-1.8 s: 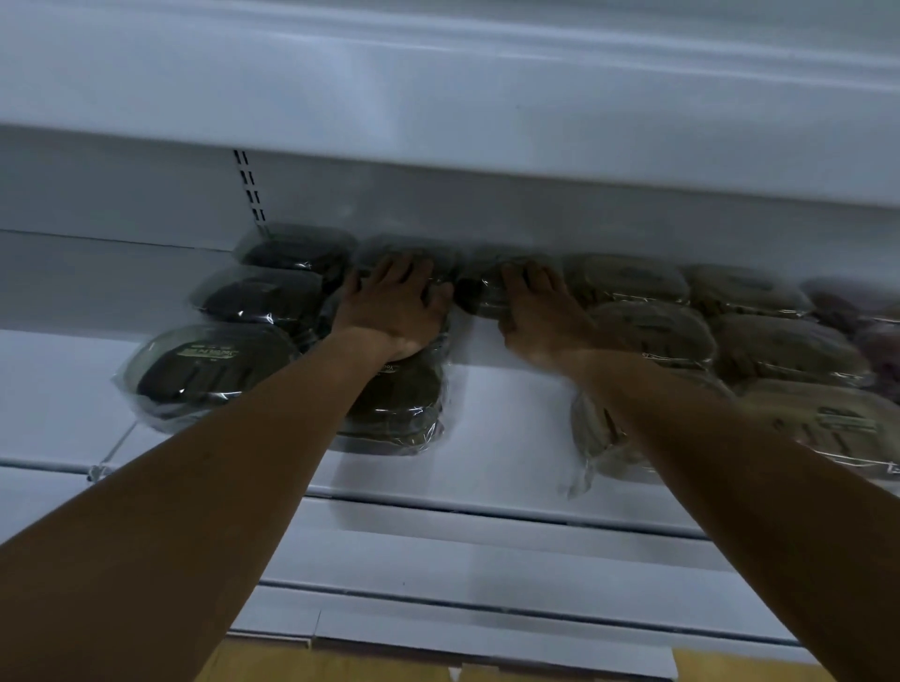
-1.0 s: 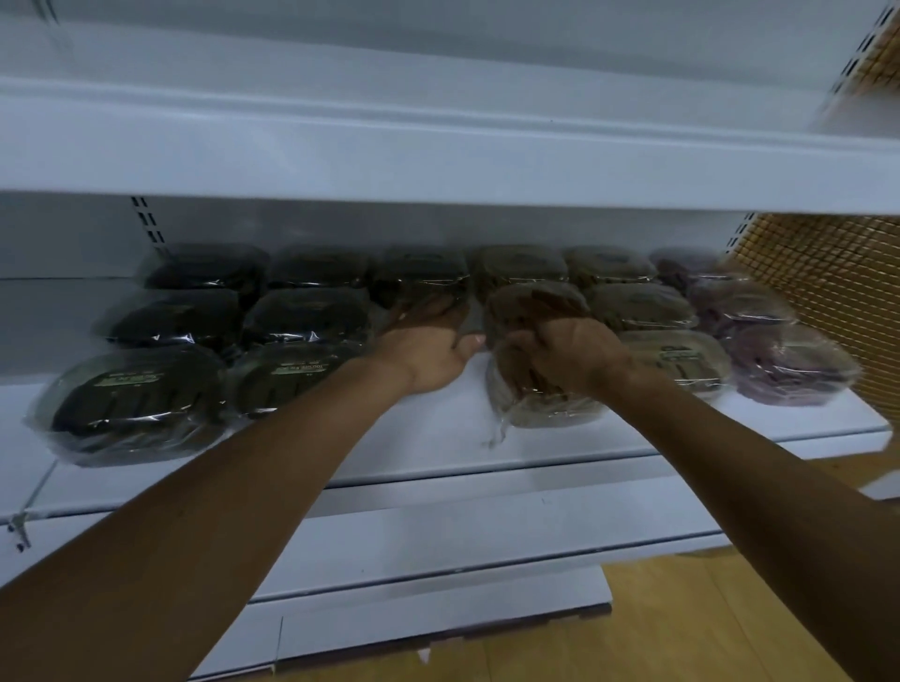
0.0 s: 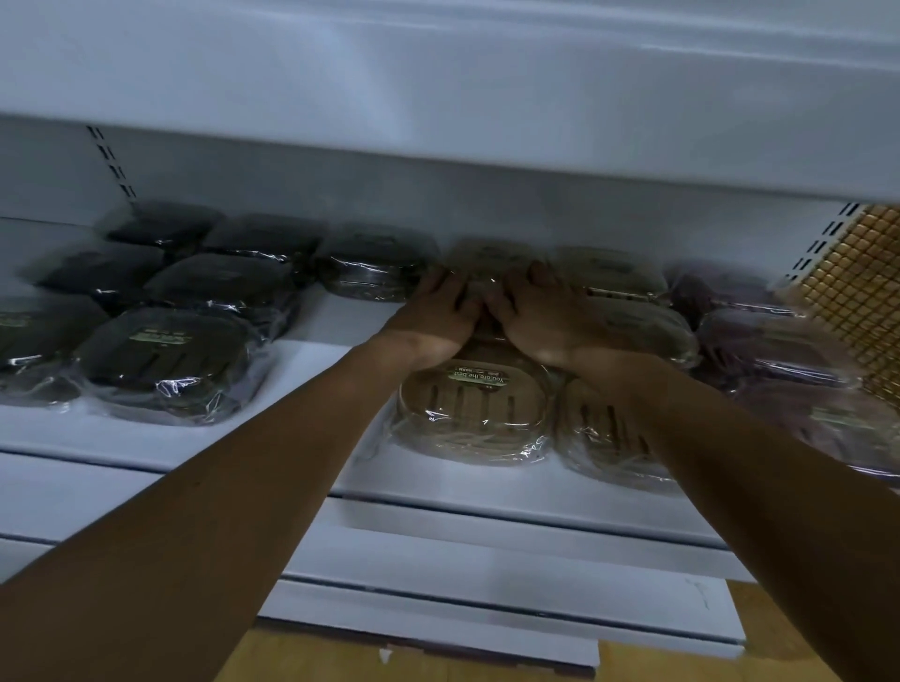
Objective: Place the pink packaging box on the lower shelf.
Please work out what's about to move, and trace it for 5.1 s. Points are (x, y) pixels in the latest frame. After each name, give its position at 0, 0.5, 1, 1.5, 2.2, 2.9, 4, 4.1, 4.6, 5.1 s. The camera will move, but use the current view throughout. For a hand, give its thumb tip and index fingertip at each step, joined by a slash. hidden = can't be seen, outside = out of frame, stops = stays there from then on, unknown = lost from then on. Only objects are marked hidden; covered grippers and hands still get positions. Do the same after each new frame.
left hand: (477, 293)/(472, 264) (481, 285)/(466, 261) (478, 300)/(456, 262) (477, 358)/(463, 315) (474, 299)/(452, 265) (488, 290)/(469, 265) (464, 352)/(449, 317) (464, 353)/(446, 318) (509, 325)/(491, 282) (527, 298)/(512, 263)
right hand: (490, 287)/(507, 279) (501, 286)/(512, 271) (497, 295)/(504, 292) (500, 349)/(521, 321) (505, 350)/(505, 315) (498, 346)/(491, 310) (498, 365)/(508, 346) (499, 366)/(509, 345) (574, 345)/(575, 348) (622, 305)/(619, 287)

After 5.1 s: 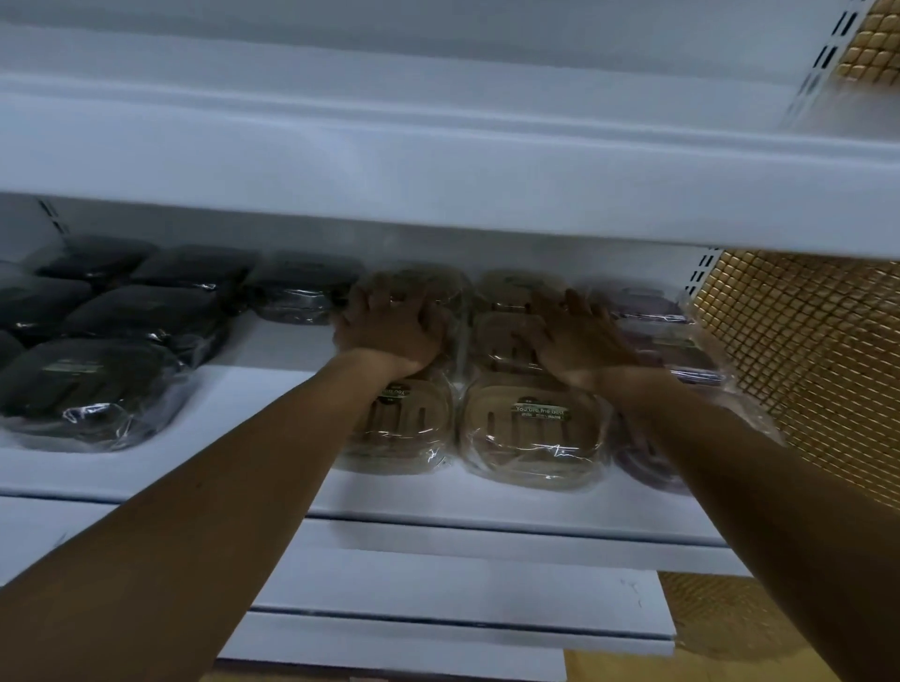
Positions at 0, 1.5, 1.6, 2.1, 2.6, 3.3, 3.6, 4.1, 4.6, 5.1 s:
left hand: (439, 316)/(429, 284) (444, 332)/(437, 297) (443, 332)/(436, 297) (448, 326)/(445, 303) (433, 393)/(428, 362) (459, 420)/(431, 361) (446, 421)/(426, 353) (551, 440)/(532, 359) (732, 388)/(676, 330) (658, 319)/(625, 291)
right hand: (525, 319)/(528, 303) (503, 346)/(517, 308) (503, 345)/(518, 306) (507, 348)/(520, 311) (518, 415)/(528, 376) (513, 411)/(529, 373) (510, 429)/(527, 376) (599, 399)/(592, 374) (725, 370)/(707, 338) (682, 328)/(671, 312)

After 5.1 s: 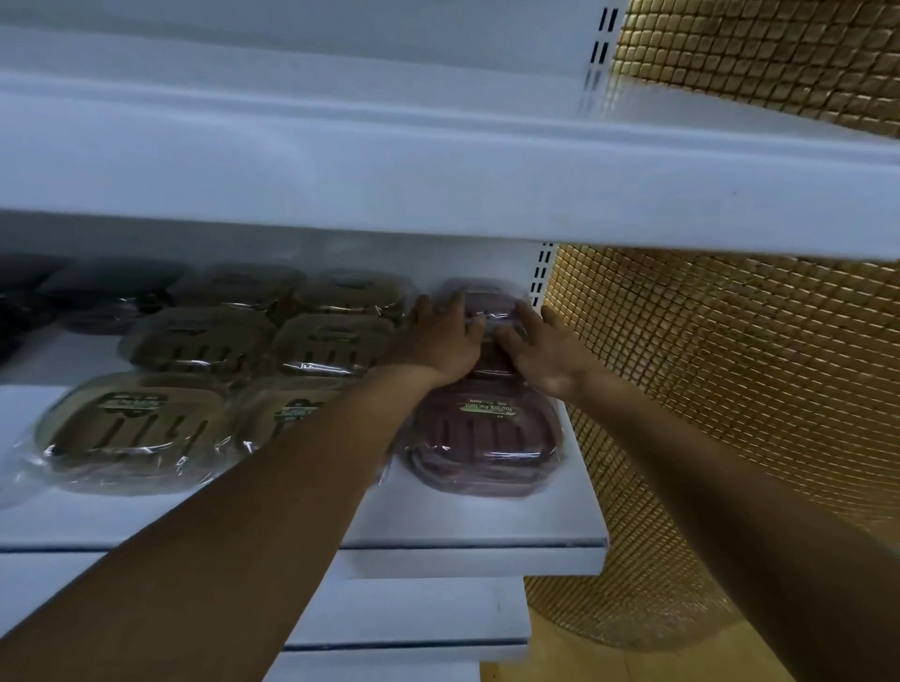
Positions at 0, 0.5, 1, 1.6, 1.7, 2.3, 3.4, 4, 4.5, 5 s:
pink plastic-wrapped soap box: (485, 433) (485, 433) (485, 433) (485, 433) (485, 433) (501, 433) stops
left hand: (478, 315)/(458, 289) (481, 312)/(460, 289) (479, 344)/(453, 306) (487, 347)/(452, 306) (487, 359)/(450, 312) (482, 344)/(446, 312) (494, 308)/(446, 284) (418, 337)/(416, 301) (310, 381)/(301, 384) (315, 380)/(316, 342)
right hand: (495, 323)/(501, 308) (491, 317)/(490, 313) (504, 338)/(503, 329) (528, 335)/(523, 335) (537, 339)/(530, 334) (536, 353)/(523, 346) (535, 343)/(524, 342) (456, 359)/(449, 322) (342, 329)/(356, 303) (338, 321)/(363, 306)

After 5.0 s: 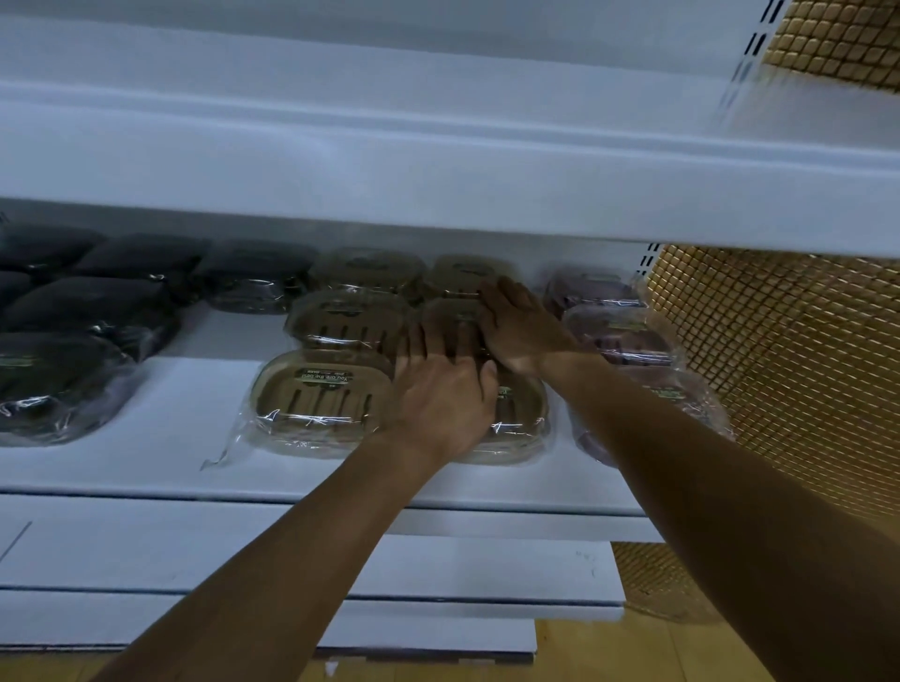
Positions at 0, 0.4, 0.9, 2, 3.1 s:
tan plastic-wrapped soap box: (366, 273) (366, 273) (366, 273) (369, 273) (346, 277)
tan plastic-wrapped soap box: (321, 401) (321, 401) (321, 401) (344, 401) (332, 407)
tan plastic-wrapped soap box: (464, 328) (484, 329) (489, 332) (477, 332) (477, 332)
tan plastic-wrapped soap box: (475, 408) (493, 410) stops
left hand: (490, 363)/(462, 326) (502, 366)/(473, 323) (463, 336)/(448, 304) (363, 348)/(359, 325) (380, 418)/(369, 358)
right hand: (476, 307)/(486, 292) (495, 314)/(500, 286) (471, 311)/(471, 283) (372, 300)/(382, 279) (448, 431)/(477, 370)

